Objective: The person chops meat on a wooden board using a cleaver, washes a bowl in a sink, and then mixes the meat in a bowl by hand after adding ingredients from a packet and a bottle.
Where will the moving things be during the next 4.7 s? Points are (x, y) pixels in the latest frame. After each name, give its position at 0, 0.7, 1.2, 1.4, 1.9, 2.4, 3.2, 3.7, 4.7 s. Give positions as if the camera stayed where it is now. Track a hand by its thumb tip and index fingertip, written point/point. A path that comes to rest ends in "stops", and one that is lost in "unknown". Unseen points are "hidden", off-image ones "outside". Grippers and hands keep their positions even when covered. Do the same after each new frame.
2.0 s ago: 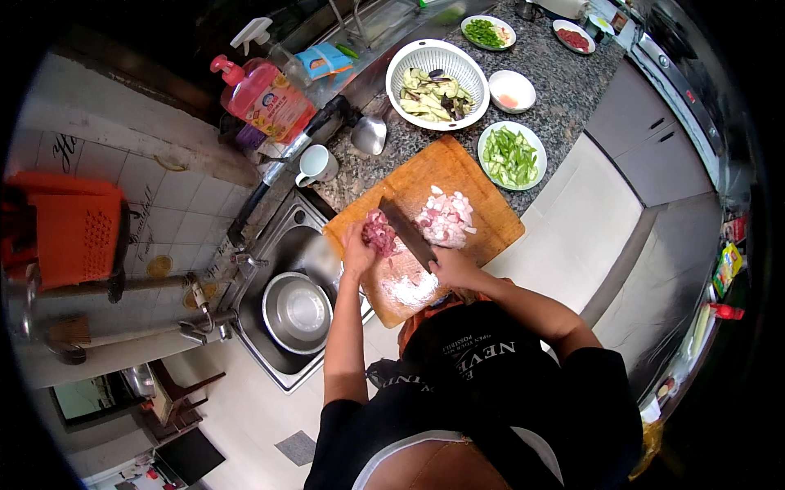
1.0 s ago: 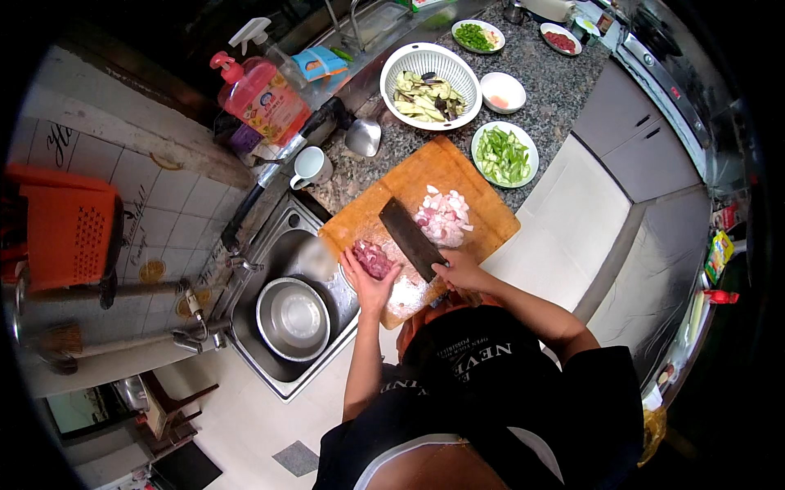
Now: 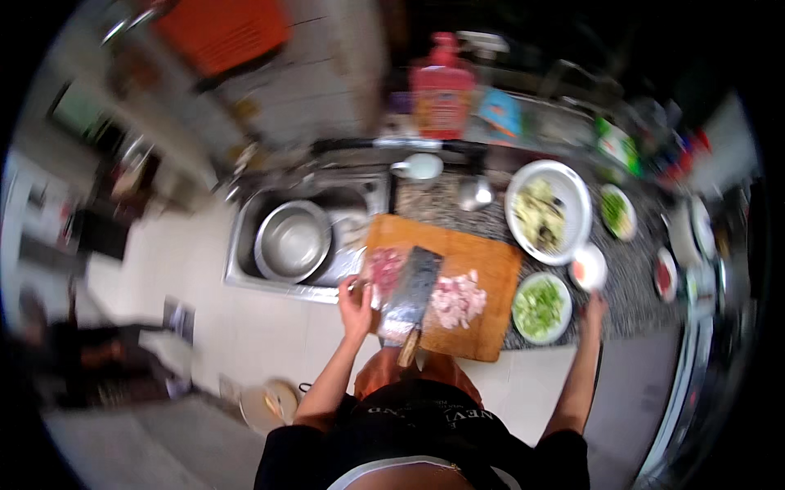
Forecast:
small white bowl: (587, 267) (592, 244) (275, 303) (245, 303) (221, 264) (235, 246) (283, 251) (261, 242) (267, 256)
stainless steel basin: (293, 241) (293, 241) (293, 241) (293, 241) (324, 251) (335, 254) (325, 255) (341, 252) (302, 249)
left hand: (369, 291)/(357, 280) (316, 348)/(317, 345) (261, 330)/(271, 316) (251, 307)/(260, 298) (233, 275)/(237, 273) (242, 255)/(245, 254) (299, 253)/(292, 253) (284, 254)/(274, 240) (277, 277)/(278, 266)
right hand: (594, 289)/(593, 293) (596, 263)/(596, 261) (307, 305)/(310, 296) (282, 293)/(283, 288) (346, 265)/(345, 269) (352, 278)/(352, 278) (344, 279)/(350, 278) (357, 272)/(369, 264) (319, 252)/(328, 229)

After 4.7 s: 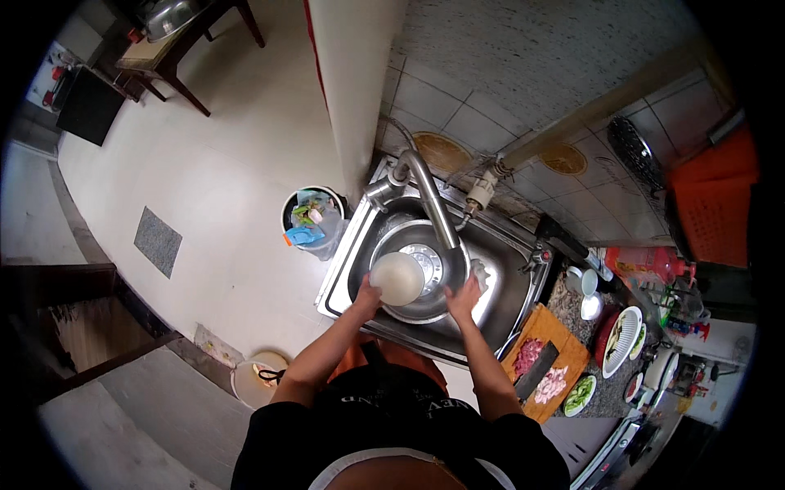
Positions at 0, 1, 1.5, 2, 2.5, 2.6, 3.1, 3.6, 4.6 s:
small white bowl: (396, 278) (428, 254) (430, 254) (428, 269) (427, 277) (421, 277) (426, 251) (432, 273) (423, 277)
left hand: (381, 291)/(379, 273) (413, 241)/(410, 236) (420, 258)/(412, 236) (409, 262)/(402, 253) (435, 259)/(432, 251) (428, 249)/(427, 246) (420, 249)/(408, 241) (411, 258)/(412, 258) (415, 266)/(412, 262)
right hand: (446, 286)/(469, 269) (415, 293)/(406, 267) (418, 280)/(429, 261) (410, 292)/(405, 282) (423, 274)/(421, 264) (423, 275)/(420, 266) (414, 269)/(412, 260) (408, 274)/(408, 264) (420, 298)/(415, 270)

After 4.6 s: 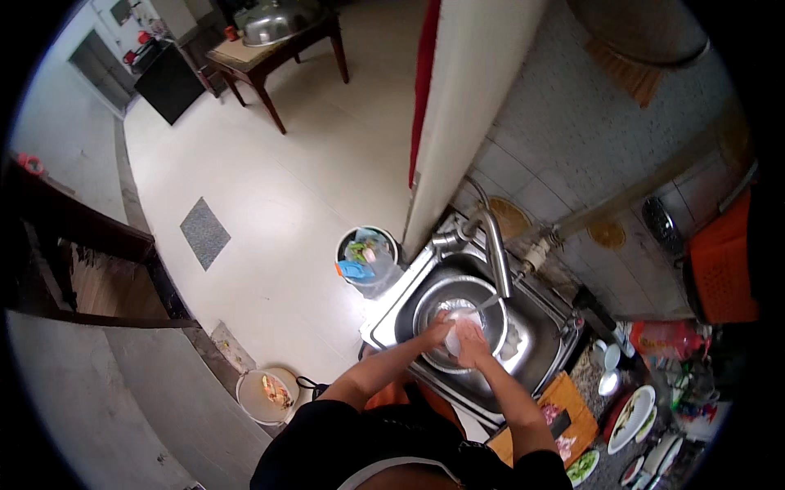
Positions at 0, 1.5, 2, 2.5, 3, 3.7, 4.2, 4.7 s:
small white bowl: (462, 331) (467, 319) (472, 328) (498, 349) (475, 338) (475, 322) (446, 321) (431, 316)
stainless steel basin: (459, 322) (459, 322) (459, 322) (459, 322) (459, 322) (459, 322) (463, 314) (491, 322)
left hand: (458, 319)/(455, 316) (452, 312)/(454, 300) (442, 329)/(437, 316) (448, 259)/(453, 263) (473, 329)/(468, 318) (458, 327)/(463, 311) (444, 322)/(445, 298) (428, 313)/(427, 293)
right hand: (456, 349)/(457, 323) (466, 332)/(463, 330) (476, 347)/(493, 329) (493, 367)/(509, 362) (470, 360)/(467, 346) (496, 339)/(488, 332) (481, 343)/(489, 338) (489, 342)/(491, 340)

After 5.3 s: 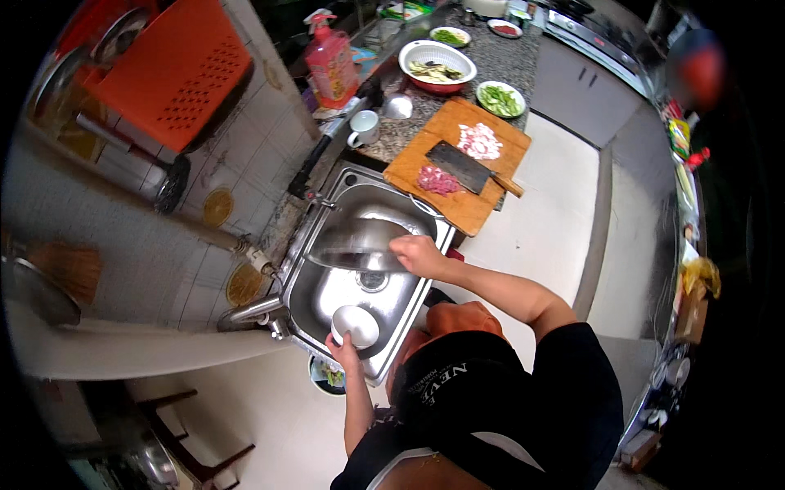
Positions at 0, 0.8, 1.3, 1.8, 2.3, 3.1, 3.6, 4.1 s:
cleaver with wooden handle: (461, 168) (461, 168) (461, 168) (461, 168) (461, 168) (476, 164) (481, 188) (461, 191)
small white bowl: (355, 327) (344, 322) (372, 311) (404, 324) (390, 277) (398, 156) (414, 145) (416, 145)
stainless steel basin: (362, 246) (574, 149) (510, 186) hidden hidden hidden hidden hidden
left hand: (348, 334)/(334, 332) (328, 331)/(337, 327) (355, 330)/(357, 327) (391, 350)/(393, 349) (379, 298)/(371, 314) (384, 168)/(383, 174) (400, 155)/(404, 165) (430, 174)/(412, 171)
right hand: (401, 256)/(401, 253) (598, 191)/(601, 189) (525, 196)/(525, 190) (481, 184)/(478, 184) (511, 192)/(507, 196) (516, 206)/(513, 196) (516, 241)/(518, 231) (495, 239)/(491, 226)

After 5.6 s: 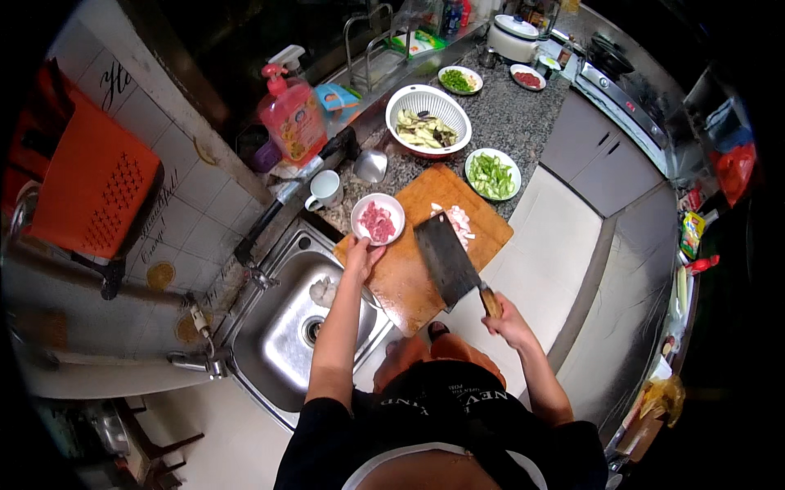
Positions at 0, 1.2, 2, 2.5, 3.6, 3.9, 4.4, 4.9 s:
cleaver with wooden handle: (448, 260) (391, 248) stops
pile of sliced lean meat: (377, 222) (499, 224) (527, 138) (512, 126) (529, 98) stops
small white bowl: (378, 219) (486, 225) (522, 139) (509, 131) (526, 103) stops
white and orange seasoning packet: hidden (456, 3) (456, 3) (456, 3) (514, 16) (518, 82) (513, 111) (514, 101)
left hand: (369, 238)/(365, 230) (490, 251)/(488, 246) (526, 151)/(516, 149) (519, 139)/(507, 140) (525, 79)/(518, 81) (533, 96)/(523, 97) (532, 114)/(521, 110) (533, 97)/(523, 88)
right hand: (482, 320)/(486, 307) (541, 270)/(540, 266) (580, 160)/(578, 160) (508, 26)/(507, 29) (521, 9)/(518, 10) (532, 55)/(529, 57) (516, 99)/(507, 97) (515, 103)/(504, 91)

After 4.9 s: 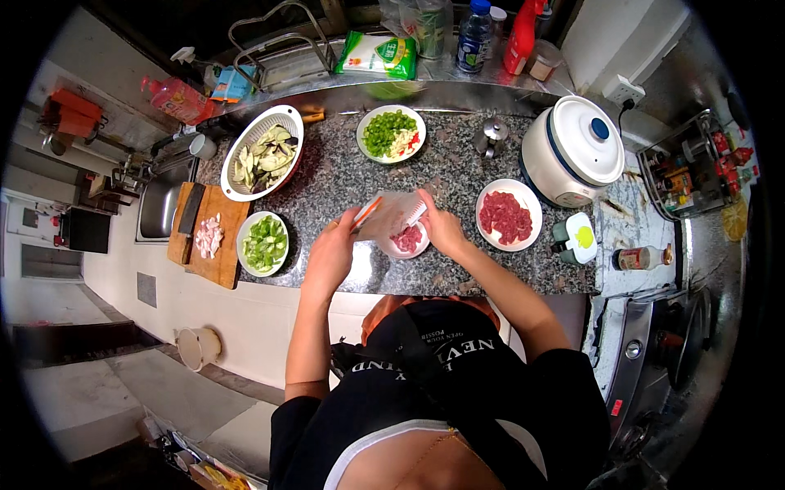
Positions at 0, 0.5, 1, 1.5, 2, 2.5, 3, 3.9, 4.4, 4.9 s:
pile of sliced lean meat: (406, 238) (406, 238) (406, 238) (406, 238) (406, 238) (406, 238) (402, 228) (410, 235) (443, 244) (471, 258)
small white bowl: (402, 236) (402, 236) (402, 236) (402, 236) (402, 236) (402, 236) (400, 231) (405, 235) (440, 243) (474, 260)
white and orange seasoning packet: (389, 216) (401, 205) (376, 204) (380, 187) (592, 55) (573, 52) stops
glass sauce bottle: (640, 258) (640, 258) (640, 258) (640, 258) (640, 258) (640, 258) (640, 258) (640, 258) (641, 262) (550, 301)
left hand: (353, 236)/(355, 212) (369, 224)/(370, 208) (341, 224)/(336, 215) (362, 229)/(368, 224) (391, 243)/(390, 239) (385, 263)/(367, 257) (388, 259)/(378, 244) (386, 258)/(383, 242) (421, 269)/(408, 252) (454, 278)/(446, 256)
right hand: (425, 221)/(425, 195) (429, 223)/(437, 203) (425, 218)/(424, 196) (408, 233)/(405, 203) (599, 79)/(600, 86) (581, 83)/(582, 89) (624, 114)/(623, 114) (614, 270)/(629, 284) (634, 257)/(654, 259) (546, 323)/(557, 290)

